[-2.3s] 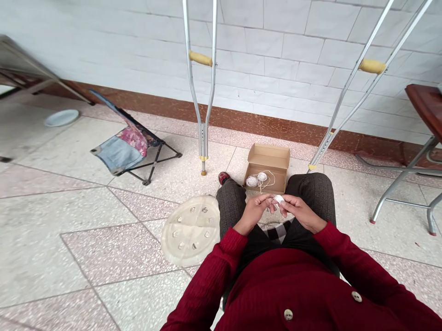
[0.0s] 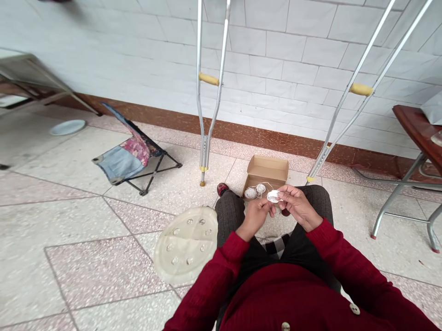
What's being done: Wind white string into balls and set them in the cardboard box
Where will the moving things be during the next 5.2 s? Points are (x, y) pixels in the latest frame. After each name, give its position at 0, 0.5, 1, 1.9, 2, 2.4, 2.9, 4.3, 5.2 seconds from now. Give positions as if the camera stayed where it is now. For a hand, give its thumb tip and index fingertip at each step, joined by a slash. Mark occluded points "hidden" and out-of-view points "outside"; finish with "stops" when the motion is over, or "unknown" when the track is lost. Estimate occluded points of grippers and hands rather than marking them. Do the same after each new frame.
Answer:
small white string ball: (274, 196) (269, 219) (274, 209) (279, 201) (278, 210) (277, 216) (278, 207) (282, 214) (275, 231)
left hand: (274, 200)/(276, 211) (268, 208)/(269, 215) (273, 199)/(273, 207) (283, 223)/(278, 235) (278, 224)/(272, 235) (276, 227)/(273, 237) (278, 218)/(276, 229) (278, 220)/(276, 232) (271, 215)/(269, 226)
right hand: (279, 194)/(279, 193) (272, 216)/(274, 217) (280, 212)/(279, 211) (281, 204)/(284, 204) (279, 213)/(282, 212) (280, 217)/(280, 216) (281, 209)/(285, 209) (285, 217)/(287, 215) (280, 232)/(283, 228)

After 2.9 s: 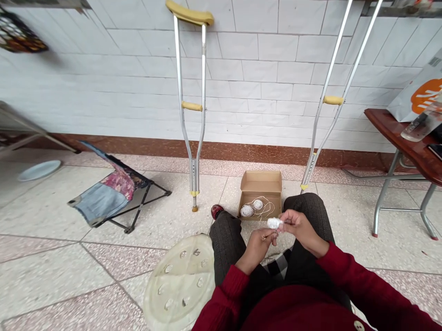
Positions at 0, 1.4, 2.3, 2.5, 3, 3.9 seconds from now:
small white string ball: (274, 223) (279, 230) (275, 250) (278, 213) (277, 217) (274, 220)
right hand: (278, 225)/(282, 224) (282, 233)/(284, 230) (280, 251)/(283, 245) (281, 216)/(285, 214) (280, 220)/(283, 218) (277, 223)/(274, 216)

